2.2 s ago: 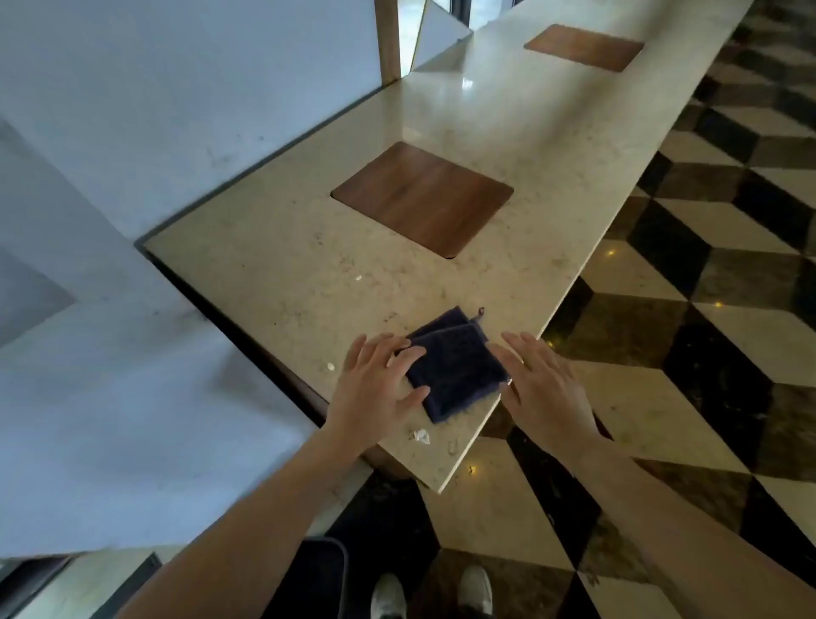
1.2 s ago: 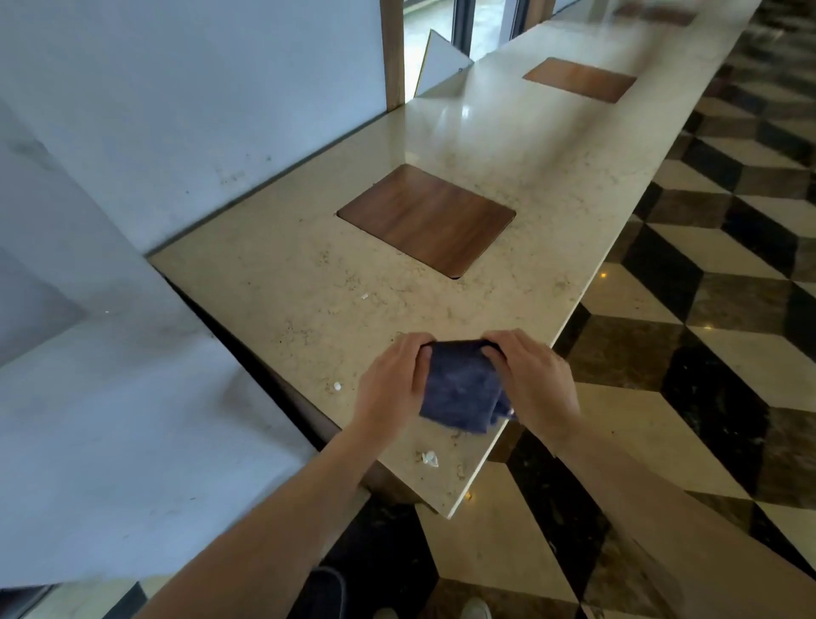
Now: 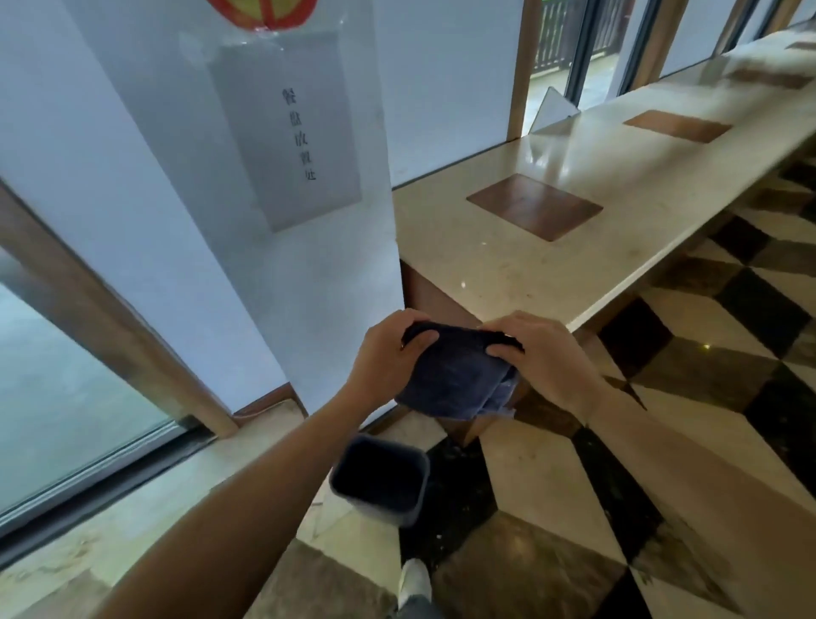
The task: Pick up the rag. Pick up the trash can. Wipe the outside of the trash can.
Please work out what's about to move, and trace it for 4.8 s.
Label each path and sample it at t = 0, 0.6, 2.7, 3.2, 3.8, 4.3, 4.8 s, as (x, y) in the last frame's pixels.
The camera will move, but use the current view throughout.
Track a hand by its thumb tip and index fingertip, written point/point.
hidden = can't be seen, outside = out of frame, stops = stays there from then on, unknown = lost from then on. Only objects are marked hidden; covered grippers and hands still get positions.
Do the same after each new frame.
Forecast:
dark blue rag: (459, 371) (339, 428) (394, 544) (393, 545) (391, 547) (370, 532) (392, 535)
gray plastic trash can: (380, 480) (380, 480) (376, 489) (379, 509) (373, 545) (384, 555) (378, 552)
left hand: (432, 330)/(433, 328) (306, 404)/(311, 399) (353, 510)/(355, 495) (360, 497)/(353, 496) (344, 510)/(341, 517) stops
right hand: (492, 344)/(480, 330) (372, 402)/(363, 389) (411, 535)/(394, 527) unknown

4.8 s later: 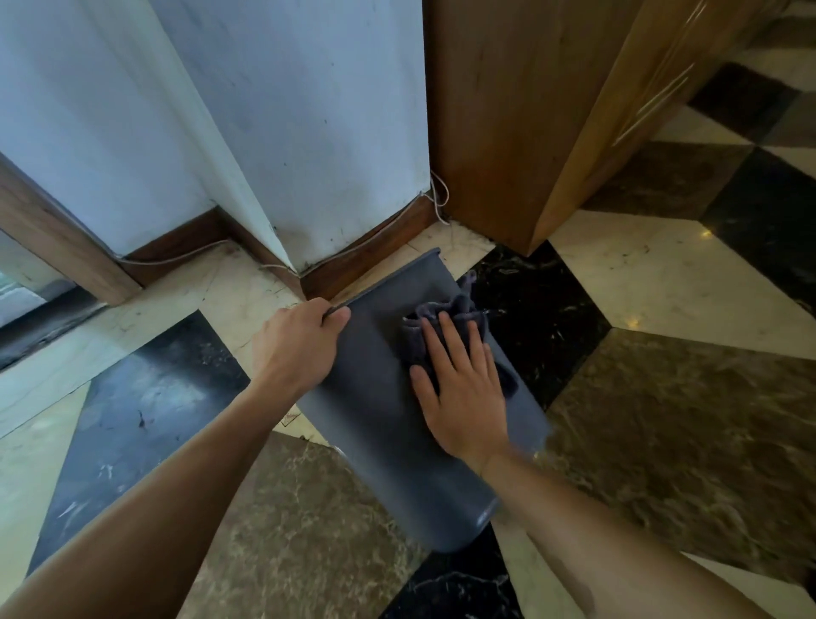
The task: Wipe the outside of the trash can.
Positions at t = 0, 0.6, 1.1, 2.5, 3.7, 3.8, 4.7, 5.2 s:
dark blue rag: (456, 340) (409, 370) (498, 388) (478, 384) (373, 326) (354, 329) (380, 375) (436, 336)
gray plastic trash can: (421, 402) (426, 402) (399, 401) (392, 398) (376, 425) (367, 425) (371, 432) (395, 381)
left hand: (341, 301)/(330, 329) (342, 305)/(327, 334) (320, 321)/(312, 346) (402, 256)/(376, 287) (288, 294)/(296, 323) (268, 305)/(275, 335) (268, 310)/(256, 340) (301, 285)/(300, 322)
right hand: (419, 368)/(431, 322) (380, 406)/(378, 357) (463, 417)/(471, 377) (472, 404)/(465, 373) (343, 351)/(355, 293) (334, 353)/(344, 292) (353, 384)/(364, 323) (414, 350)/(426, 296)

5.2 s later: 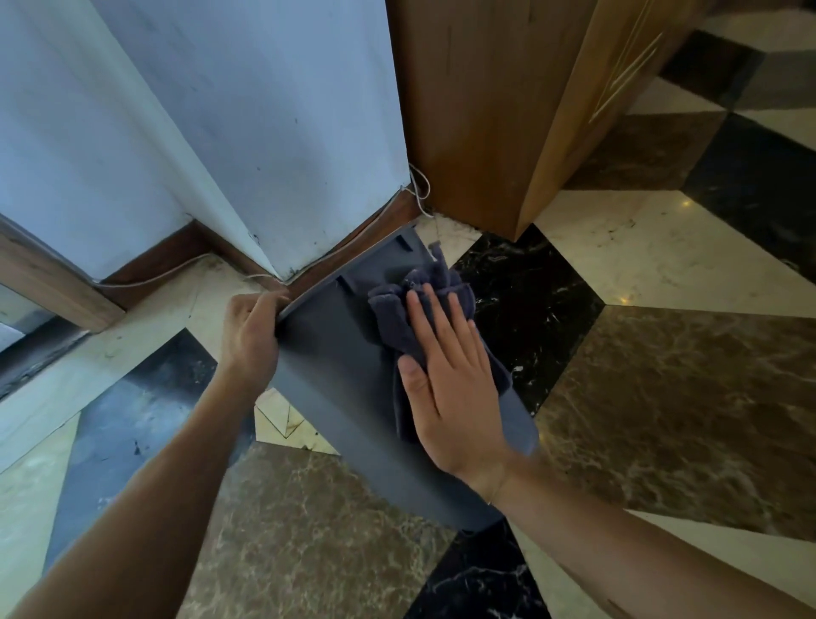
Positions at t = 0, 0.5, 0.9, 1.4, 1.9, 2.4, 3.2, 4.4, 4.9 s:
dark blue rag: (431, 332) (444, 377) (465, 413) (386, 349) (504, 291) (472, 300) (449, 303) (500, 385) (424, 322)
gray plastic trash can: (393, 383) (364, 376) (367, 388) (368, 421) (348, 436) (388, 484) (336, 431) (393, 374) (411, 383)
left hand: (285, 293)/(288, 332) (317, 236)/(298, 287) (329, 242)/(304, 297) (325, 268)/(284, 320) (338, 249)/(320, 285) (499, 311)/(430, 334) (337, 303)/(320, 313) (365, 271)/(353, 300) (375, 264)/(372, 309)
right hand: (409, 349)/(417, 292) (427, 407)/(430, 353) (430, 428)/(442, 376) (367, 385)/(356, 347) (510, 292)/(519, 266) (479, 315)/(481, 286) (456, 290)/(451, 256) (476, 411)/(480, 373) (401, 339)/(400, 301)

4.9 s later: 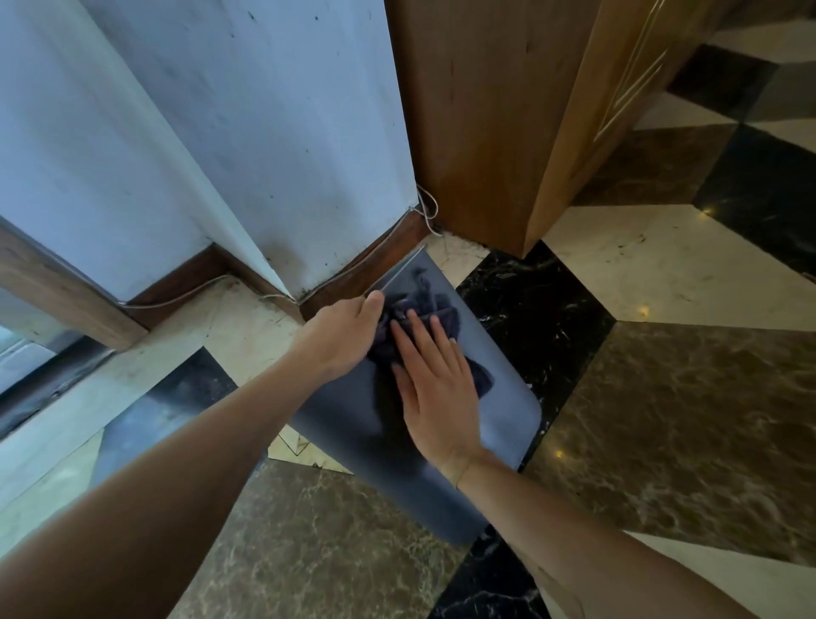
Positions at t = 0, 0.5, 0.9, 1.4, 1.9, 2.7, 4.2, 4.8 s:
dark blue rag: (427, 342) (418, 413) (495, 359) (512, 369) (539, 343) (510, 317) (463, 307) (482, 352)
gray plastic trash can: (414, 402) (427, 388) (406, 406) (412, 402) (423, 391) (437, 337) (453, 333) (434, 320)
left hand: (379, 287)/(376, 330) (381, 289)/(367, 332) (370, 304)/(359, 346) (470, 252)/(422, 276) (442, 242)/(431, 250) (381, 248)/(403, 221) (413, 233)/(398, 257) (401, 233)/(384, 260)
right hand: (404, 359)/(404, 321) (396, 453)/(392, 416) (495, 368)/(505, 338) (513, 387)/(518, 355) (548, 349)/(555, 326) (522, 319)/(527, 286) (423, 329)/(425, 290) (445, 351)/(454, 314)

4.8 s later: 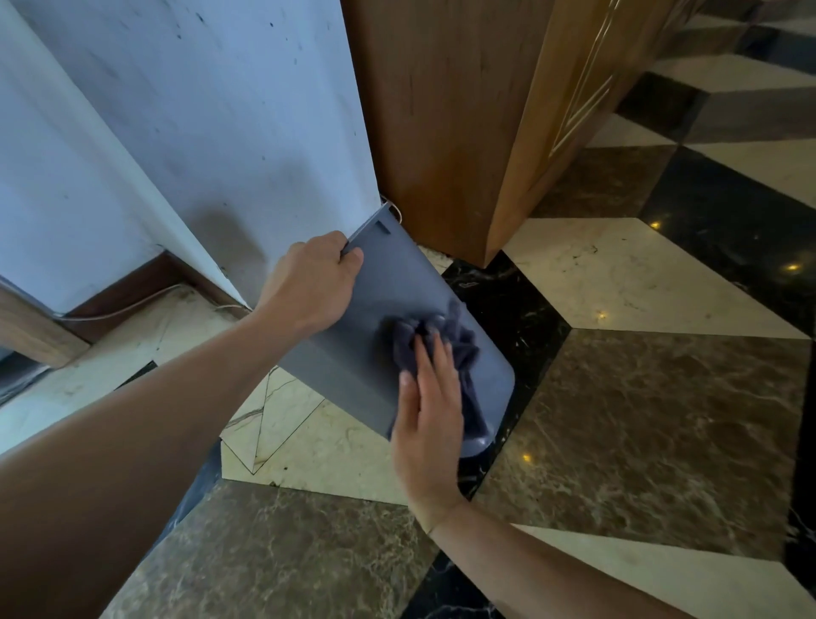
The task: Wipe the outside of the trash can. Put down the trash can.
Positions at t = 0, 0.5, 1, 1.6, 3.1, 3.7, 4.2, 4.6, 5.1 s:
dark blue rag: (437, 364) (471, 342) (469, 368) (419, 328) (481, 333) (480, 322) (477, 232) hidden hidden
gray plastic trash can: (389, 332) (359, 338) (374, 344) (390, 353) (291, 417) (287, 340) (207, 200) hidden hidden
left hand: (355, 244)/(337, 271) (319, 251)/(309, 281) (348, 248)/(337, 276) (347, 266)/(329, 285) (288, 361)/(305, 334) (362, 343)/(371, 328) (372, 272)/(370, 238) unknown
right hand: (400, 363)/(410, 325) (455, 336)/(462, 308) (430, 361)/(441, 330) (398, 343)/(410, 302) (505, 324)/(502, 306) (507, 302)/(506, 283) (464, 200)/(468, 187) unknown

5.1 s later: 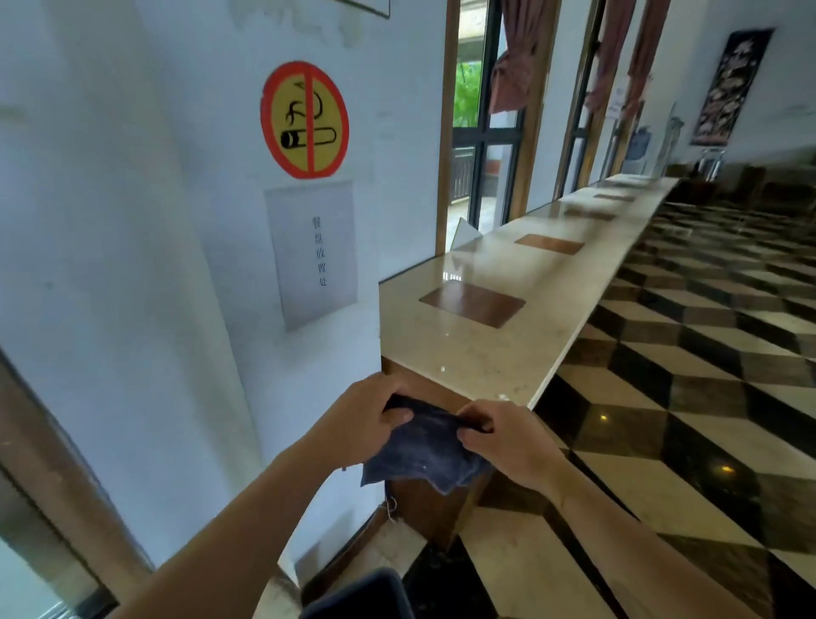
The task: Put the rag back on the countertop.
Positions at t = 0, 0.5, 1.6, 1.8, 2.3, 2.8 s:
dark blue rag: (423, 447) (475, 418) (552, 328) (537, 329) (509, 361) (501, 373)
left hand: (409, 401)/(412, 397) (438, 364)/(440, 359) (522, 303)/(529, 297) (511, 310)/(517, 305) (488, 342)/(491, 341) (480, 352)/(479, 351)
right hand: (459, 429)/(450, 426) (532, 378)/(527, 369) (584, 306)/(580, 304) (566, 312)/(563, 309) (530, 344)/(530, 342) (517, 351)/(517, 353)

